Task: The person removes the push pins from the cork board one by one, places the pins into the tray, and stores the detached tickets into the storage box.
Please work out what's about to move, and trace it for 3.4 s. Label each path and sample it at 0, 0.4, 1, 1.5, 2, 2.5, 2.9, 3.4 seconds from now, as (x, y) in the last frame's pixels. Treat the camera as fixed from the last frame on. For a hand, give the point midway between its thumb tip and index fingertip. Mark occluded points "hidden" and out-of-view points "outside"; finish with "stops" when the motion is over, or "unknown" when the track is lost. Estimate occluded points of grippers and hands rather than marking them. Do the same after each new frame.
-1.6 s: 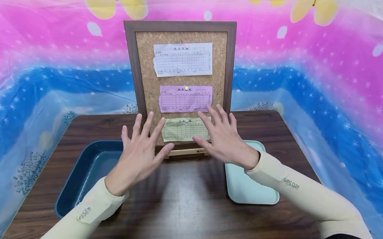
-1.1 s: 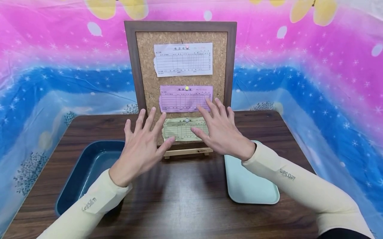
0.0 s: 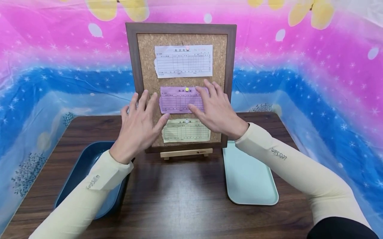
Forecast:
left hand: (160, 104) (154, 99) (147, 88) (151, 81) (153, 73) (155, 65) (155, 65) (156, 63)
right hand: (189, 98) (189, 94) (191, 86) (188, 75) (186, 64) (183, 55) (183, 53) (184, 51)

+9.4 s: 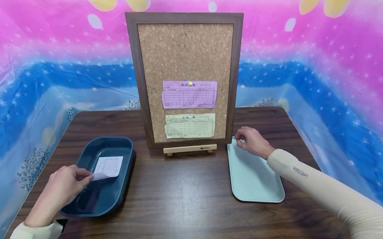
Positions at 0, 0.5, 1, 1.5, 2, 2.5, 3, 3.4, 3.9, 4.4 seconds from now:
white paper ticket: (105, 169) (109, 170) (109, 172) (107, 179) stops
pink push pin: (236, 140) (236, 149) stops
left hand: (94, 174) (106, 185) (106, 189) (116, 173) (122, 157) (129, 142) (139, 122) (146, 107) (152, 101) (158, 99)
right hand: (231, 140) (231, 148) (231, 147) (232, 139) (223, 130) (221, 123) (216, 115) (212, 111) (207, 109) (193, 94)

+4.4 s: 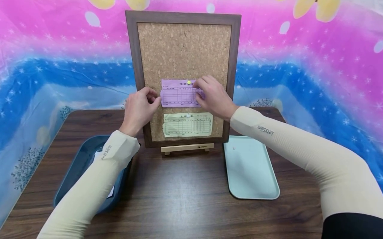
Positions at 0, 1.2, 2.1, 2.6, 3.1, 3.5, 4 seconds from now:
purple paper ticket: (187, 94) (185, 95) (186, 95) (188, 95) (182, 93) (172, 94) (163, 99)
yellow push pin: (189, 82) (187, 82) (188, 84) (193, 86) (200, 86) (207, 87) (214, 92)
left hand: (157, 98) (162, 96) (163, 93) (163, 93) (155, 91) (144, 93) (136, 97)
right hand: (192, 93) (184, 86) (186, 88) (191, 90) (198, 90) (205, 91) (211, 95)

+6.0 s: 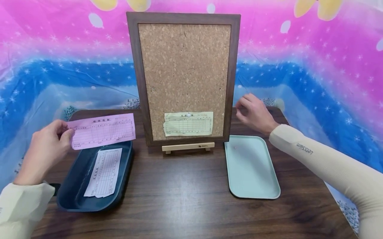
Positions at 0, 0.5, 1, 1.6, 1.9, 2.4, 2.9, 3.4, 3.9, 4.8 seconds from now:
purple paper ticket: (102, 131) (100, 145) (96, 163) (104, 165) (108, 169) (110, 172) (105, 164) stops
yellow push pin: (237, 110) (241, 121) (238, 131) (234, 143) (234, 147) stops
left hand: (76, 129) (73, 142) (75, 152) (86, 170) (95, 177) (100, 176) (108, 161) (117, 152) (126, 150) (156, 128)
right hand: (232, 111) (235, 122) (233, 131) (229, 143) (229, 146) (229, 147) (230, 142) (226, 137) (217, 136) (203, 121)

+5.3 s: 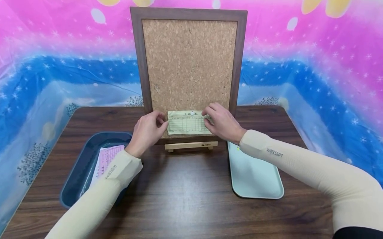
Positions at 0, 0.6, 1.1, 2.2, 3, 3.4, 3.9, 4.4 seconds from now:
pale green paper ticket: (191, 123) (191, 123) (190, 123) (189, 123) (189, 123) (188, 121) (187, 119) (173, 119)
light blue push pin: (192, 113) (192, 113) (191, 113) (190, 113) (191, 113) (191, 114) (193, 114) (200, 114)
right hand: (200, 118) (189, 116) (189, 116) (189, 117) (191, 118) (191, 118) (191, 116) (198, 117)

